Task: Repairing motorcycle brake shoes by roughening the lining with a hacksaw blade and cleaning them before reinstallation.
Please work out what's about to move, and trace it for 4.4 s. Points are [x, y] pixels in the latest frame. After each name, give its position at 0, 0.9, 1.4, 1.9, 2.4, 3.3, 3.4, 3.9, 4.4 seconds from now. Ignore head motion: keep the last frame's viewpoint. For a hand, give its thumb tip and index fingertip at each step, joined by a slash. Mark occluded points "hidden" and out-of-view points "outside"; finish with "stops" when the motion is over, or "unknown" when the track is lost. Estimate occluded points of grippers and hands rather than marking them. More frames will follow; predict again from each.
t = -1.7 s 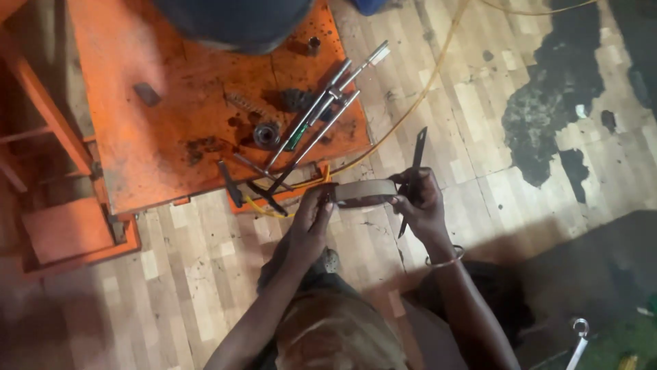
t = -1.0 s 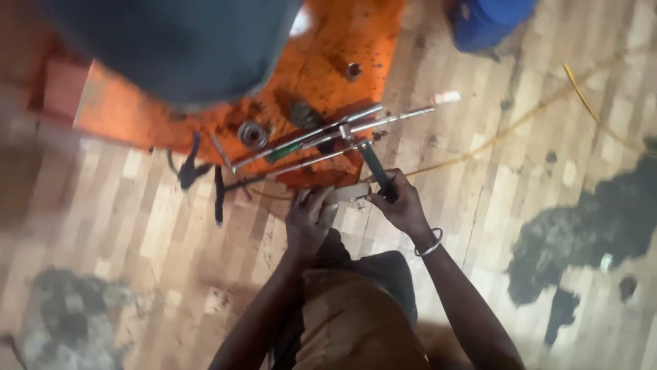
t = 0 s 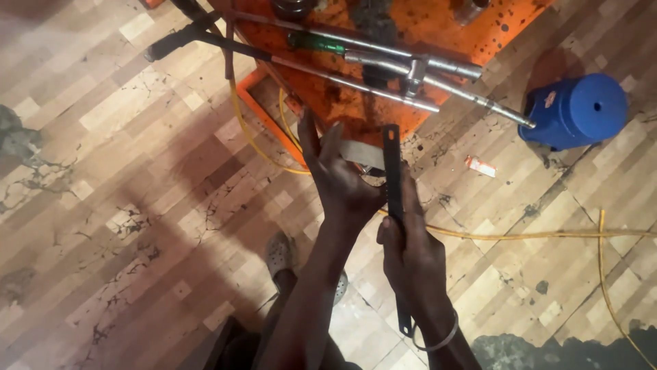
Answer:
curved brake shoe with beige lining: [362, 157] [353, 164] [356, 171] [355, 163] [361, 161] [362, 159] [359, 154] stops
black hacksaw blade: [396, 221] [386, 219] [390, 239] [386, 189] [390, 226] [396, 238] [393, 206] [393, 212] [384, 206]
left hand: [403, 161]/[336, 122] [391, 158]/[332, 142] [380, 151]/[336, 149] [369, 152]/[332, 142] [392, 156]/[337, 137] [394, 154]/[337, 134] [388, 149]/[337, 132] [397, 151]/[331, 137] [387, 147]/[333, 136]
right hand: [388, 221]/[409, 175] [379, 215]/[394, 167] [387, 240]/[397, 190] [382, 193]/[392, 138] [386, 222]/[404, 179] [380, 196]/[394, 149] [388, 208]/[400, 161] [393, 217]/[398, 163] [381, 200]/[390, 159]

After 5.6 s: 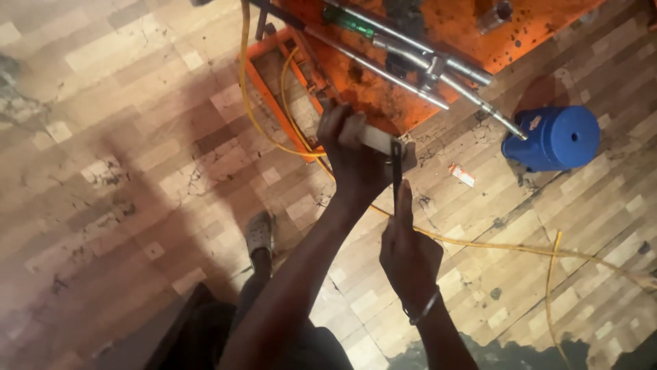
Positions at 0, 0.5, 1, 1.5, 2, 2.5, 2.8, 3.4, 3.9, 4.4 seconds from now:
curved brake shoe with beige lining: [377, 141] [377, 141] [379, 147] [379, 142] [379, 141] [377, 140] [376, 139] [386, 143] [400, 139] [387, 133]
black hacksaw blade: [399, 226] [398, 170] [406, 222] [400, 179] [399, 208] [400, 192] [395, 175] [444, 271] [416, 270] [398, 221]
left hand: [406, 138]/[359, 115] [395, 135]/[360, 118] [403, 140]/[365, 123] [391, 133]/[365, 118] [410, 142]/[363, 117] [402, 137]/[363, 118] [389, 133]/[361, 115] [414, 150]/[368, 117] [431, 164]/[383, 91] [415, 139]/[380, 103]
right hand: [392, 219]/[410, 184] [389, 179]/[410, 138] [405, 218]/[415, 169] [391, 176]/[412, 131] [392, 203]/[412, 164] [394, 190]/[412, 148] [386, 174]/[408, 134] [431, 266]/[460, 232] [409, 258]/[436, 223] [387, 216]/[411, 174]

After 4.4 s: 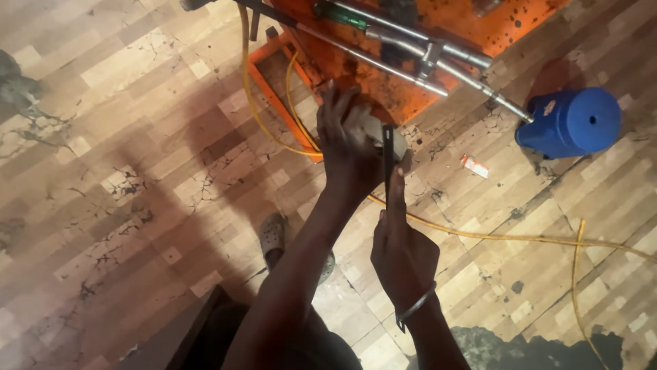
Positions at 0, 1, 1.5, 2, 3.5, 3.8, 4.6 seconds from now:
black hacksaw blade: [391, 221] [385, 192] [390, 223] [380, 185] [390, 200] [388, 204] [382, 203]
left hand: [405, 136]/[363, 103] [377, 131]/[353, 111] [392, 137]/[353, 115] [372, 132]/[362, 119] [388, 133]/[354, 111] [389, 134]/[363, 118] [382, 131]/[362, 113]
right hand: [380, 216]/[401, 173] [377, 181]/[387, 125] [380, 204]/[387, 151] [379, 184]/[385, 131] [376, 183]/[383, 127] [376, 180]/[385, 128] [379, 197]/[388, 155]

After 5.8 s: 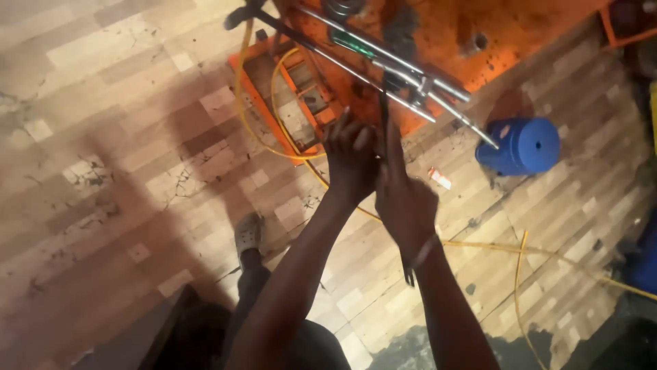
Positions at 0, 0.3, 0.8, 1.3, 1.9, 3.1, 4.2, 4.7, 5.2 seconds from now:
curved brake shoe with beige lining: [377, 143] [376, 144] [376, 141] [376, 149] [372, 145] [356, 207] [373, 140] [363, 132] [362, 132]
black hacksaw blade: [391, 185] [393, 203] [388, 178] [391, 234] [387, 184] [395, 239] [386, 263] [385, 224] [392, 224]
left hand: [378, 145]/[373, 129] [382, 145]/[372, 129] [379, 144]/[372, 128] [388, 148]/[369, 134] [376, 144]/[369, 130] [377, 213]/[331, 171] [368, 152]/[360, 117] [368, 146]/[334, 105] [399, 143]/[336, 105]
right hand: [384, 181]/[400, 135] [384, 182]/[399, 137] [380, 169]/[398, 121] [382, 206]/[402, 160] [377, 174]/[393, 129] [369, 238]/[399, 199] [384, 251]/[395, 222] [377, 219]/[396, 173] [382, 222]/[400, 171]

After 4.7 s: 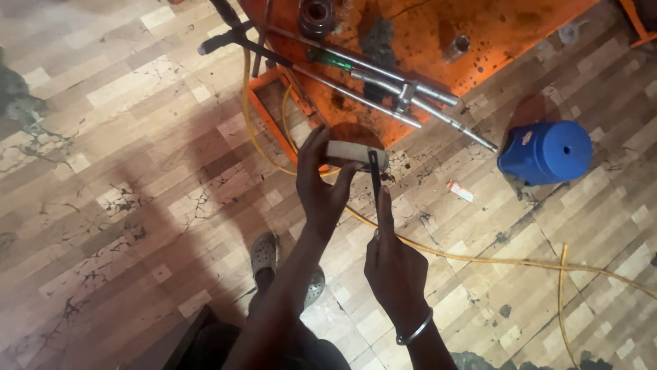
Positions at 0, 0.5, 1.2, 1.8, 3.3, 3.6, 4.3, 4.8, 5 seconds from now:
black hacksaw blade: [383, 242] [388, 241] [386, 215] [386, 193] [391, 227] [391, 228] [389, 220] [394, 223] [392, 217]
left hand: [362, 167]/[325, 131] [392, 162]/[326, 131] [385, 156]/[329, 134] [368, 160]/[334, 137] [382, 157]/[333, 134] stops
right hand: [376, 237]/[389, 191] [380, 240]/[392, 189] [378, 203]/[387, 153] [381, 188]/[388, 137] [386, 222]/[396, 179] [383, 216]/[397, 172] [381, 195]/[393, 146] [382, 199]/[389, 146] [379, 188]/[389, 141]

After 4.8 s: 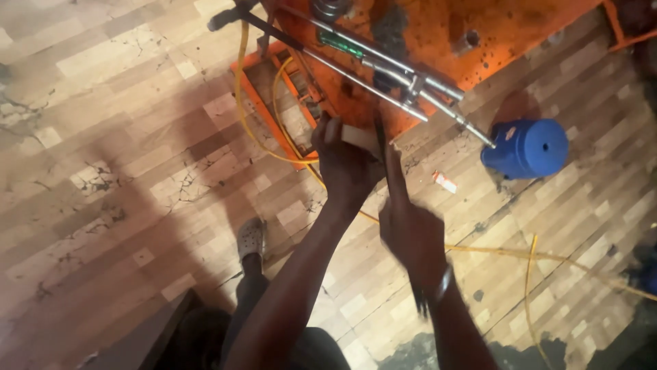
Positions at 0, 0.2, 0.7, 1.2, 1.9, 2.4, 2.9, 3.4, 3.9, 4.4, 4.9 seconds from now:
curved brake shoe with beige lining: [359, 138] [363, 134] [361, 142] [359, 138] [370, 143] [371, 144] [368, 139] [371, 141] [367, 137] [362, 148] [364, 143]
black hacksaw blade: [395, 211] [393, 205] [388, 196] [393, 203] [419, 172] [387, 233] [386, 189] [396, 225] [387, 180] [383, 229] [380, 179]
left hand: [389, 143]/[338, 118] [387, 144]/[340, 114] [379, 147]/[337, 124] [388, 143]/[339, 118] [393, 152]/[346, 117] [390, 154]/[360, 118] [371, 148]/[354, 117] [380, 154]/[362, 130] [369, 153]/[355, 122] [374, 142]/[351, 122] [368, 152]/[358, 133]
right hand: [382, 186]/[394, 132] [380, 175]/[393, 127] [377, 174]/[395, 125] [383, 199]/[396, 147] [397, 164]/[417, 117] [379, 224]/[400, 184] [378, 191]/[400, 142] [389, 208]/[401, 158] [378, 178]/[396, 133] [377, 216]/[393, 173] [371, 183]/[394, 145]

